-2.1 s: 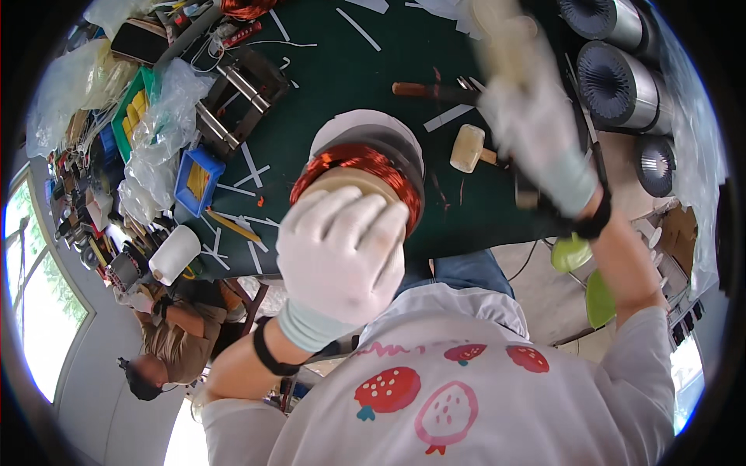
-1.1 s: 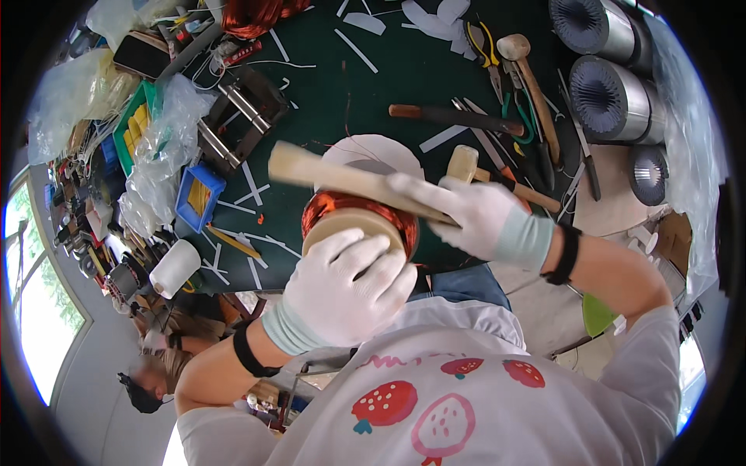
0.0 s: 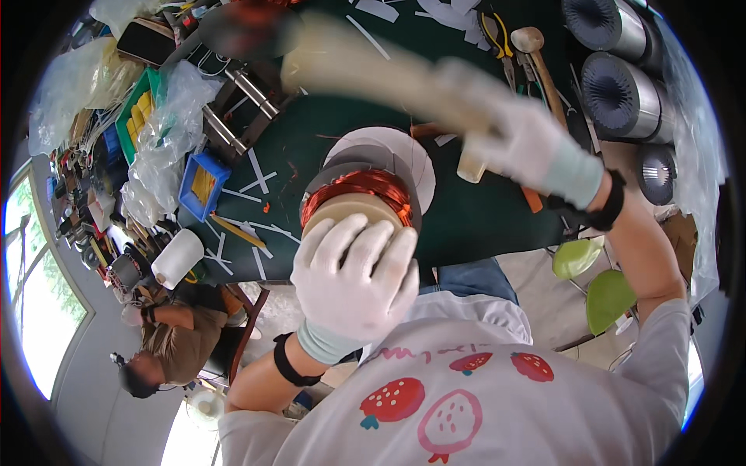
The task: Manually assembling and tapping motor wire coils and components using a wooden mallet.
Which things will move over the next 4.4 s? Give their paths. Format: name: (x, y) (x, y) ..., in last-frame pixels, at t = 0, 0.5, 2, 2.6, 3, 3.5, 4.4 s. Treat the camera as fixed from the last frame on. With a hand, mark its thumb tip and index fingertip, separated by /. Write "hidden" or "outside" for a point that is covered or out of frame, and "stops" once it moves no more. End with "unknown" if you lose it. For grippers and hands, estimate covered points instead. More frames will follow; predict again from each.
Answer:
steel motor stator with copper windings: (364, 189) (358, 187) (368, 178) (357, 210) (357, 210) (365, 190) (361, 188)
beige stepped cylindrical forming plug: (354, 221) (354, 216) (361, 202) (294, 330) (241, 247) stops
long pale paddle with taped handle: (390, 79) (369, 159) (376, 146) (520, 23) stops
left hand: (394, 266)/(405, 237) (393, 253)/(399, 226) (380, 274)/(415, 248) (307, 358)/(223, 330) (241, 250)/(209, 249) (431, 212)/(400, 218) (316, 197)/(336, 182)
right hand: (481, 136)/(459, 79) (467, 164)/(433, 123) (463, 184)/(409, 141) (488, 229)/(473, 200) (476, 206)/(457, 189) (462, 217)/(451, 203) (411, 135)/(399, 144)

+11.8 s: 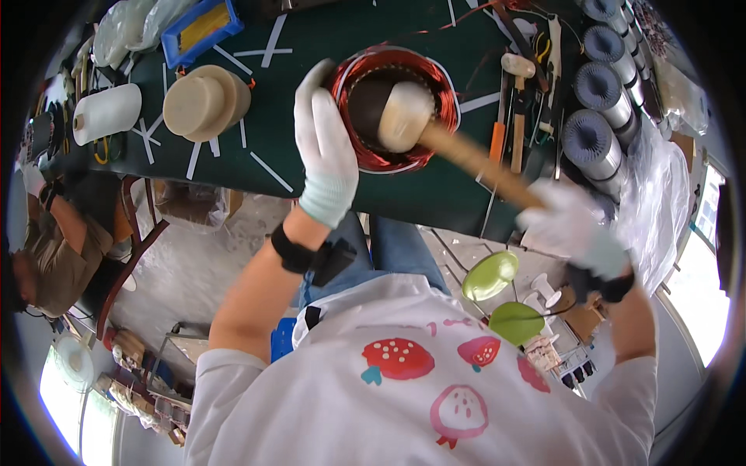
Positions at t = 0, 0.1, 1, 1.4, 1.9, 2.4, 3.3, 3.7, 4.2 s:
steel motor stator with copper windings: (390, 108) (392, 107) (414, 103) (417, 109) stops
beige stepped cylindrical forming plug: (205, 104) (205, 104) (205, 104) (219, 101) (199, 102) (434, 103) (405, 90) (422, 96) (428, 96)
small wooden mallet with rounded head: (457, 149) (474, 142) (637, 81) (556, 204) (524, 258) (533, 246) (561, 166) stops
large mallet with cream head and taped neck: (518, 103) (518, 103) (518, 103) (518, 103) (518, 103) (518, 103) (522, 96) hidden (508, 82)
left hand: (322, 93)/(329, 64) (329, 103)/(328, 71) (368, 70)/(389, 43) (225, 75)/(229, 51) (204, 112)/(157, 72) (413, 141)/(430, 48) (410, 127)/(388, 41) (428, 130)/(406, 50) (430, 128)/(412, 46)
right hand: (568, 187)/(551, 169) (641, 146)/(615, 137) (607, 139)/(600, 148) (537, 268)/(534, 274) (495, 296)/(494, 306) (496, 279)/(490, 287) (516, 124)/(518, 126) (685, 354)/(688, 314) (521, 194)/(532, 176)

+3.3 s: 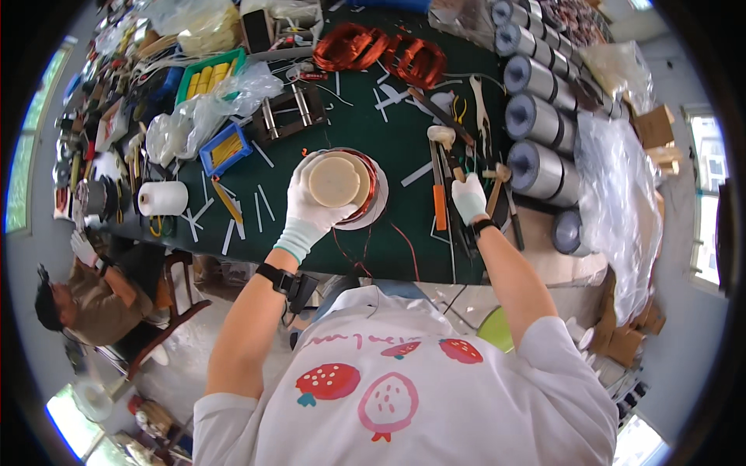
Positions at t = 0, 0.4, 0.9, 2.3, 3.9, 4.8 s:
large mallet with cream head and taped neck: (450, 156) (663, 233) (392, 154) (426, 152) stops
left hand: (349, 204)/(321, 155) (356, 202)/(330, 158) (358, 201)/(332, 155) (296, 185)/(291, 173) unknown
right hand: (452, 180)/(457, 181) (556, 248)/(509, 213) (414, 221)/(422, 207) (366, 248)/(384, 195) (382, 241)/(375, 240) (366, 235)/(366, 233)

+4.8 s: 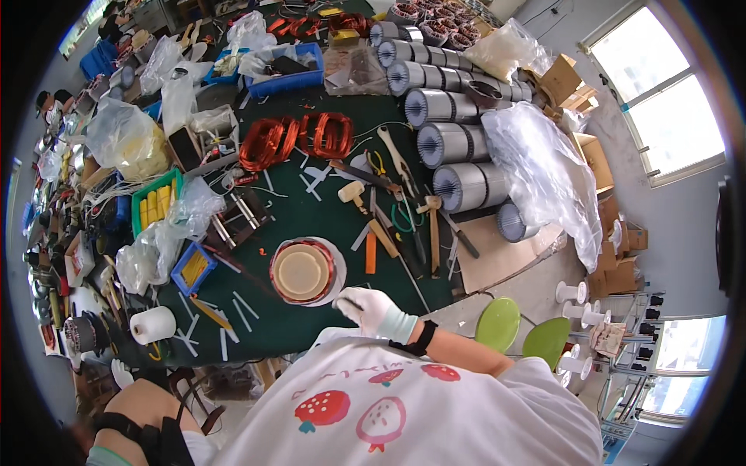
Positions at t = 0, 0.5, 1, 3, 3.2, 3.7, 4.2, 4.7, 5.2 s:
steel motor stator with copper windings: (304, 271) (304, 271) (304, 271) (309, 260) (310, 255) (311, 253) (314, 256) (314, 261) (308, 268)
beige stepped cylindrical forming plug: (300, 271) (300, 271) (300, 271) (311, 262) (312, 260) (312, 253) (315, 255) (317, 265) (306, 270)
long pale paddle with taped handle: (397, 163) (397, 163) (397, 163) (320, 245) (373, 198) (331, 196) (321, 236) (370, 185) (318, 247)
left hand: outside/(109, 445) outside/(137, 445) unknown
right hand: (338, 307)/(338, 305) (339, 310)/(337, 307) (344, 296)/(343, 301) (364, 288)/(344, 261) (374, 254)/(363, 227) (376, 232)/(365, 204) (375, 237)/(364, 211) (378, 221)/(368, 197) (366, 265)/(342, 240)

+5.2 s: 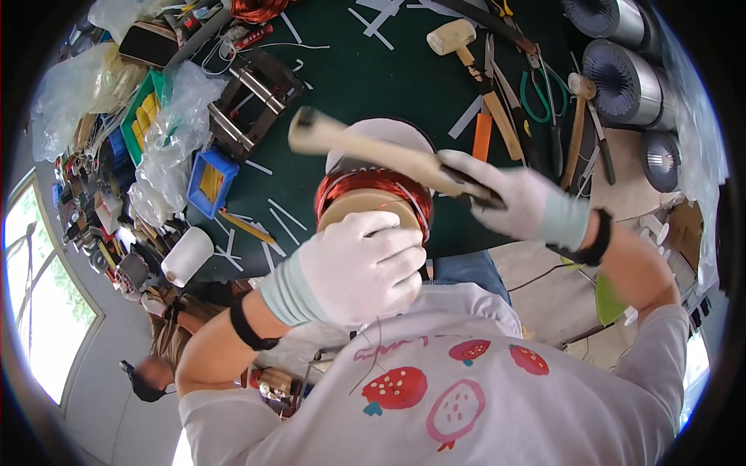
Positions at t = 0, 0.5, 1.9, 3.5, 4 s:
beige stepped cylindrical forming plug: (368, 217) (361, 209) (214, 324) (191, 253) (191, 253)
long pale paddle with taped handle: (394, 157) (515, 53) (525, 59) stops
left hand: (399, 284)/(412, 272) (404, 263)/(411, 250) (250, 332)/(189, 304) (401, 250)/(342, 170) (162, 415)/(174, 418)
right hand: (482, 194)/(444, 143) (498, 137)/(489, 73) (495, 262)/(485, 240) (457, 181)/(427, 146) (471, 211)/(468, 183)

